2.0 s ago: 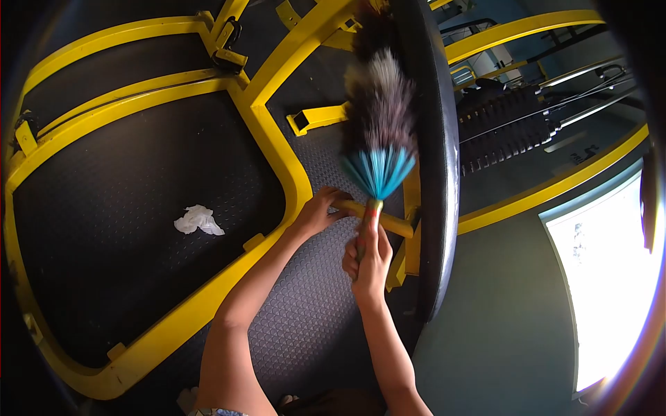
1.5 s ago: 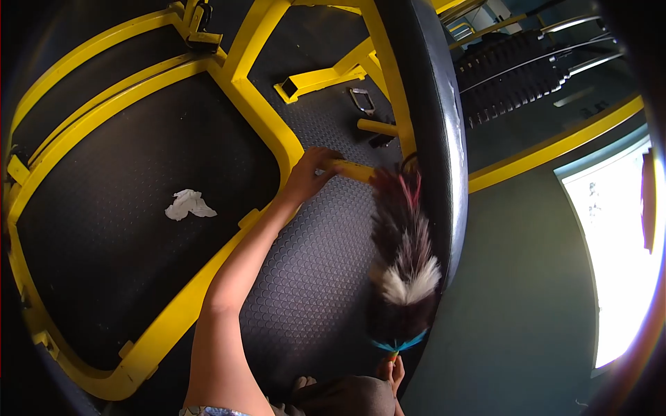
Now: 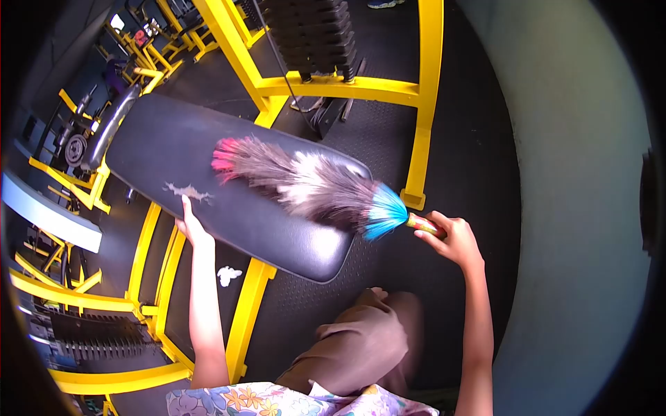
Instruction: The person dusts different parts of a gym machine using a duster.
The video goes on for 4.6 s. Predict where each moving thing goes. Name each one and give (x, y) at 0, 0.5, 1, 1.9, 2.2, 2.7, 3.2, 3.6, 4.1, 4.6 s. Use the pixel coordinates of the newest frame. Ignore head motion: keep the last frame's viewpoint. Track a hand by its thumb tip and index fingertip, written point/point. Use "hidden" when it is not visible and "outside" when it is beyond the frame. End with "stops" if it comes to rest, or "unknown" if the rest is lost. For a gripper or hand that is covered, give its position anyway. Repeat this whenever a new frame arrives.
multicolored feather duster: (321, 189) (330, 152) (303, 123) (286, 168) (297, 187) (296, 179) (321, 222) (290, 163) (242, 93) (238, 111)
left hand: (185, 195)/(186, 196) (184, 197)/(179, 202) (185, 198)/(181, 213) (174, 210)/(173, 216) (184, 198)/(165, 204) (280, 132)/(253, 118) (273, 135)/(252, 120) (274, 134)/(254, 119) (276, 133)/(257, 118) (281, 128)/(267, 128)
right hand: (418, 235)/(430, 225) (422, 154)/(435, 149) (388, 127)/(394, 125) (348, 180)/(353, 190) (362, 186)/(365, 195) (369, 190)/(371, 198) (393, 207)/(392, 219) (360, 168)/(363, 178) (259, 113)/(261, 127) (255, 128)/(258, 140)

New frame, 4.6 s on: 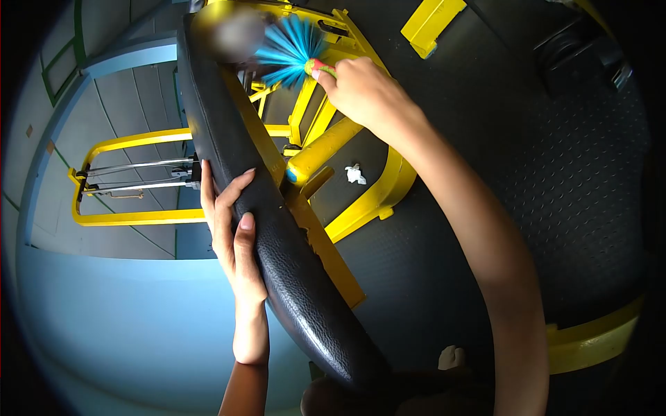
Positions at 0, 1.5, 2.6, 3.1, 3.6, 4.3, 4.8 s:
multicolored feather duster: (260, 44) (276, 127) (453, 331) (529, 314) (272, 281) (213, 247) (162, 262)
left hand: (248, 217)/(248, 175) (247, 218)/(211, 166) (238, 221)/(235, 195) (243, 275)/(208, 243) (237, 258)/(252, 244) (232, 254)/(237, 241) (265, 292)/(277, 274)
right hand: (315, 74)/(339, 90) (340, 190)/(369, 212) outside/(519, 410) outside (386, 402)/(428, 395) (173, 367)/(187, 373) (125, 379)/(141, 398)

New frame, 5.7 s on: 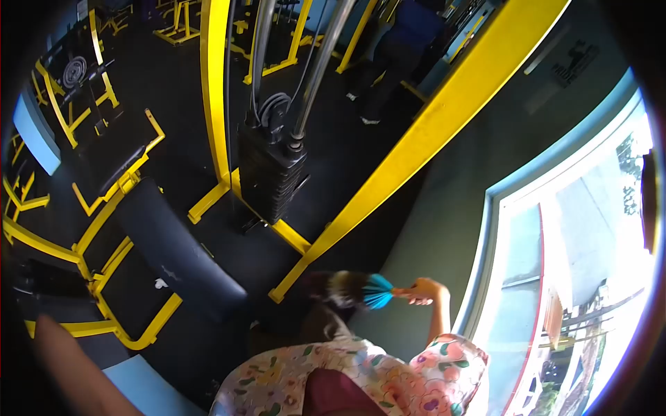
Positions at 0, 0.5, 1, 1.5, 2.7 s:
multicolored feather duster: (349, 289) (436, 128) (401, 120) (403, 118) (465, 54)
right hand: (408, 289)/(423, 299) (477, 150)/(479, 158) (442, 105)/(441, 104) (420, 100)/(414, 97) (432, 36)/(422, 28)

